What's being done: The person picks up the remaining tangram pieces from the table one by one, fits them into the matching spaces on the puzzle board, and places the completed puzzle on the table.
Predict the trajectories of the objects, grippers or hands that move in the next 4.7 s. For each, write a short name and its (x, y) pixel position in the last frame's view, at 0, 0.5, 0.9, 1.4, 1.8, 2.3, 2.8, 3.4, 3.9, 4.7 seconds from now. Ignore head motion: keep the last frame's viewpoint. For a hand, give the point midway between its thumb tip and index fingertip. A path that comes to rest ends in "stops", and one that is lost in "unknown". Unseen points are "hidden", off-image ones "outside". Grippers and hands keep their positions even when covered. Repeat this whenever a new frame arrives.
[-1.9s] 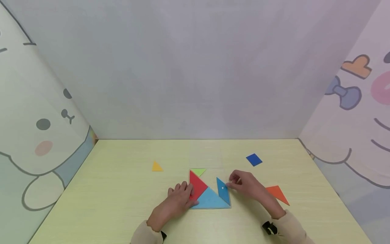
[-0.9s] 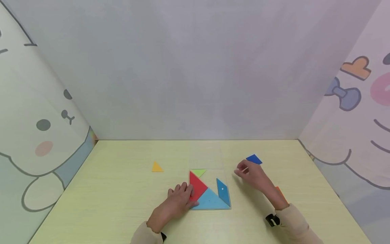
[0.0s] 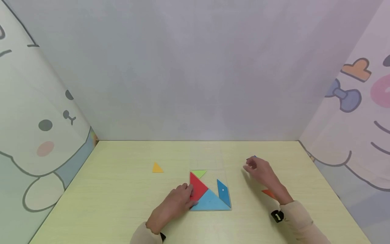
dark blue square tangram piece: (253, 161) (253, 161) (253, 161) (254, 160) (254, 160) (255, 160) (254, 160) (253, 161) (251, 161) (245, 162)
right hand: (247, 168) (252, 166) (254, 164) (256, 163) (257, 164) (258, 163) (258, 163) (258, 161) (257, 161) (251, 161)

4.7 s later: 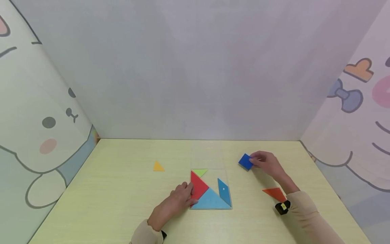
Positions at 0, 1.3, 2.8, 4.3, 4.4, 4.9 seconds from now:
dark blue square tangram piece: (246, 161) (229, 166) (211, 174) (209, 178) stops
right hand: (252, 161) (234, 165) (215, 172) (213, 178) stops

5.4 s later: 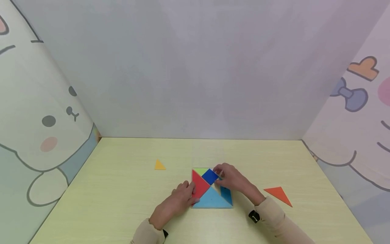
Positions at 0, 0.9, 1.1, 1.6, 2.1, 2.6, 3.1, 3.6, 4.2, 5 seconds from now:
left hand: (197, 201) (194, 196) (191, 191) (186, 181) (180, 177) (175, 172) (170, 169) (160, 167) (157, 168) (160, 166)
right hand: (215, 179) (220, 179) (221, 181) (227, 188) (230, 196) (231, 197) stops

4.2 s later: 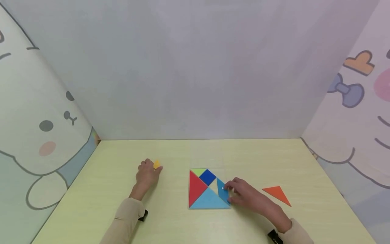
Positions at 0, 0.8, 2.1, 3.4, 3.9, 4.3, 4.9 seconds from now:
small yellow triangle tangram piece: (157, 165) (160, 165) (193, 174) (208, 179) (210, 179) (212, 181) (214, 183)
left hand: (154, 169) (157, 167) (191, 176) (208, 181) (209, 181) (210, 181) (214, 182)

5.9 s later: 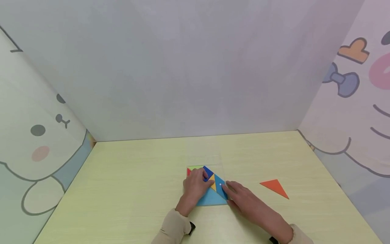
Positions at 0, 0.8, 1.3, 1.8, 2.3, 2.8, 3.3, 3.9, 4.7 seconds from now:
left hand: (210, 183) (208, 181) (199, 180) (194, 183) (192, 190) stops

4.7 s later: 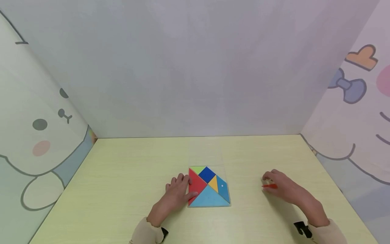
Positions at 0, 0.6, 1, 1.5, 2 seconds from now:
right hand: (265, 189) (273, 192) (276, 192) stops

